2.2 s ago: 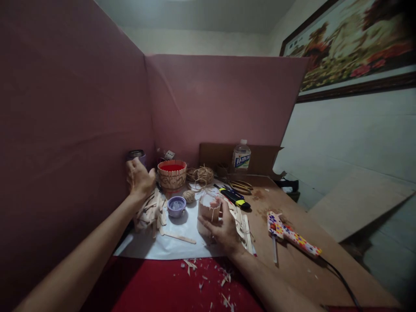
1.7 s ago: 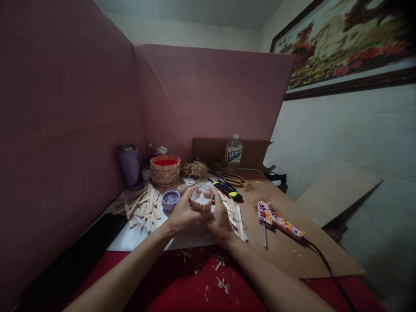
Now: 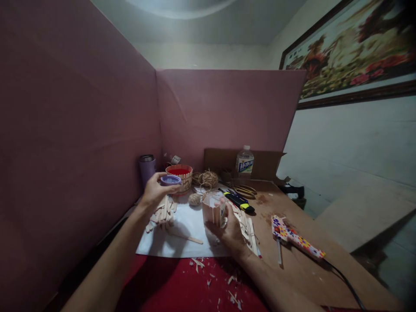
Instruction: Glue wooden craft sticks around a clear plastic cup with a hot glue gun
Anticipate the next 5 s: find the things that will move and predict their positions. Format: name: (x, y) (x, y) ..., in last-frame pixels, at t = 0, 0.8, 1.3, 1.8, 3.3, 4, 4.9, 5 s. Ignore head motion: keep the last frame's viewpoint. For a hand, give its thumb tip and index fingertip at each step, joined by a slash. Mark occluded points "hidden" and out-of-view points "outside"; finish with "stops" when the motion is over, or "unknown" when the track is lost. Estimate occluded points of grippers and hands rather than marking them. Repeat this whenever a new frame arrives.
clear plastic cup covered with craft sticks: (214, 211) (211, 214) (210, 212) (217, 205) (200, 205) hidden (202, 209) (202, 209)
round purple tumbler lid: (170, 180) (147, 153) stops
floral hot glue gun: (294, 237) (294, 237) (294, 237) (294, 237) (243, 208) (228, 222) (226, 226) (226, 227)
left hand: (181, 184)/(169, 175) (154, 158)/(152, 151) (156, 157)/(155, 153) (220, 214)/(212, 192) (202, 204)/(205, 198) unknown
right hand: (206, 221)/(220, 199) (205, 223)/(216, 201) (204, 223)/(216, 202) (210, 216)/(221, 198) (238, 214)/(244, 228) (223, 231)/(237, 246) (220, 236)/(237, 250) (220, 236)/(238, 252)

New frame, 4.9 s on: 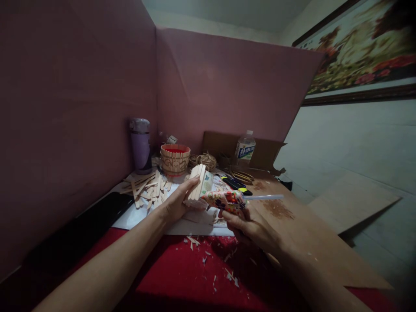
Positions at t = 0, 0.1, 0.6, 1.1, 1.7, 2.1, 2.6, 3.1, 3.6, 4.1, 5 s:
floral hot glue gun: (228, 202) (228, 202) (228, 201) (230, 199) (232, 197) (232, 195) (234, 193) (235, 192) (237, 190) (238, 189) (242, 187)
left hand: (200, 177)/(209, 182) (201, 179)/(207, 181) (200, 180)/(207, 182) (202, 180)/(210, 183) (202, 181)/(211, 182) (202, 182)/(209, 183) (202, 182)/(211, 186) (204, 183)/(211, 186) (204, 183)/(212, 187) stops
right hand: (220, 212)/(237, 228) (220, 212)/(237, 230) (220, 212)/(238, 228) (222, 209)/(237, 228) (223, 208)/(235, 223) (224, 205)/(237, 223) (225, 202)/(239, 226) (227, 201)/(240, 224) (229, 199)/(239, 218) (229, 197)/(241, 217) (232, 194)/(239, 214)

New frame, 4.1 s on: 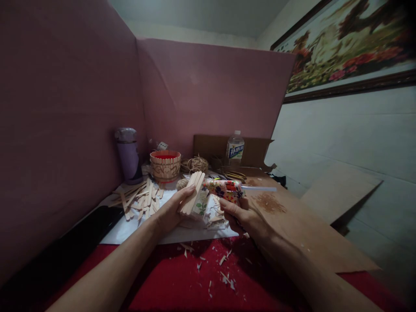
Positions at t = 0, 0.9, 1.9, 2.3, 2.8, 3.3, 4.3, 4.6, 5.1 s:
clear plastic cup covered with craft sticks: (196, 195) (197, 196) (197, 197) (197, 198) (198, 198) (187, 186) (191, 187) stops
floral hot glue gun: (227, 190) (231, 188) (235, 186) (238, 184) (244, 177) (265, 205) (272, 212) stops
wooden craft stick: hidden hidden hidden hidden hidden hidden (234, 196) (235, 202) (231, 235)
left hand: (195, 189)/(205, 193) (196, 189)/(205, 193) (194, 189)/(204, 190) (194, 187)/(208, 193) (195, 186)/(210, 195) (183, 176)/(194, 176) (188, 179)/(196, 178) (190, 181)/(196, 177) (191, 182)/(197, 179)
right hand: (219, 199)/(233, 218) (221, 196)/(231, 215) (224, 193)/(228, 208) (227, 192)/(224, 205) (234, 182)/(238, 205) (266, 202)/(266, 200) (232, 178)/(236, 182) (234, 180)/(234, 180) (218, 196)/(220, 196)

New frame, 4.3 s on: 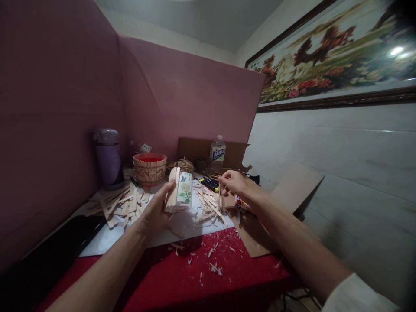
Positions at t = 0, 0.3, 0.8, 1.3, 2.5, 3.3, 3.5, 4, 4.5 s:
clear plastic cup covered with craft sticks: (179, 190) (181, 190) (181, 192) (181, 193) (195, 205) (198, 204) (198, 205) (198, 204) (188, 196)
wooden craft stick: (220, 195) (221, 200) (219, 230) stops
wooden craft stick: hidden hidden hidden (208, 177) (200, 204) (201, 205) (201, 207) (199, 206) (187, 192)
left hand: (177, 182)/(184, 180) (179, 184)/(184, 180) (180, 184)/(185, 181) (179, 184)/(185, 182) (196, 196)/(205, 199) (203, 204)/(206, 195) (205, 207)/(206, 194) (204, 207)/(205, 193) (190, 193)/(194, 192)
right hand: (217, 180)/(220, 182) (218, 181)/(219, 181) (204, 197)/(206, 197) (205, 182)/(208, 169) (205, 185)/(205, 179) (203, 186)/(203, 181) (203, 187)/(203, 183) (205, 184)/(204, 179) (197, 207)/(193, 196)

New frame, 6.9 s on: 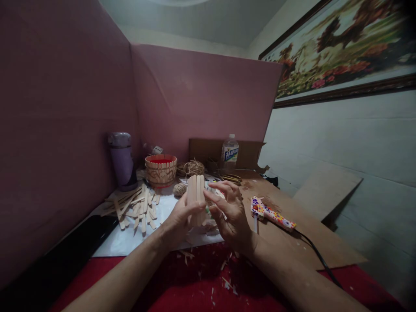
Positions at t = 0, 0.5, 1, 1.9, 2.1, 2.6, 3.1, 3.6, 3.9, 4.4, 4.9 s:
clear plastic cup covered with craft sticks: (200, 201) (206, 208) (209, 214) (207, 216) stops
wooden craft stick: (202, 198) (208, 208) (210, 214) (206, 217) stops
left hand: (207, 202)/(207, 187) (212, 212)/(213, 190) (218, 217)/(221, 197) (213, 206)/(215, 197) (213, 206)/(215, 197) (211, 206)/(213, 198) (212, 206)/(212, 194) (214, 205)/(212, 194) (213, 205)/(212, 194) (209, 199)/(212, 195) (208, 199)/(211, 197)
right hand: (212, 206)/(202, 192) (215, 192)/(212, 185) (213, 199)/(215, 203) (215, 192)/(216, 196) (215, 192)/(216, 197) (215, 192)/(217, 196) (215, 192)/(213, 187) (211, 199)/(214, 185) (212, 197)/(214, 185) (213, 194)/(215, 193) (213, 195)/(215, 194)

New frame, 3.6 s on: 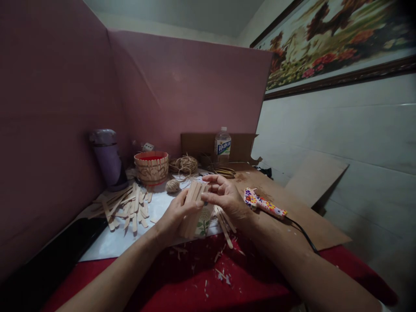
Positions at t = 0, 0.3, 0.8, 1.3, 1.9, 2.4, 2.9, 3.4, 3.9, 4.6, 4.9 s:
left hand: (204, 200)/(204, 189) (203, 199)/(203, 189) (199, 194)/(203, 190) (199, 194)/(202, 192) (200, 195)/(199, 191) (198, 195)/(199, 190) (197, 193)/(200, 188) (198, 194)/(200, 190) stops
right hand: (201, 194)/(204, 180) (202, 192)/(205, 179) (203, 189)/(205, 188) (202, 190)/(205, 188) (200, 196)/(202, 184) (201, 194)/(202, 181) (204, 193)/(204, 180) (202, 189)/(203, 189) stops

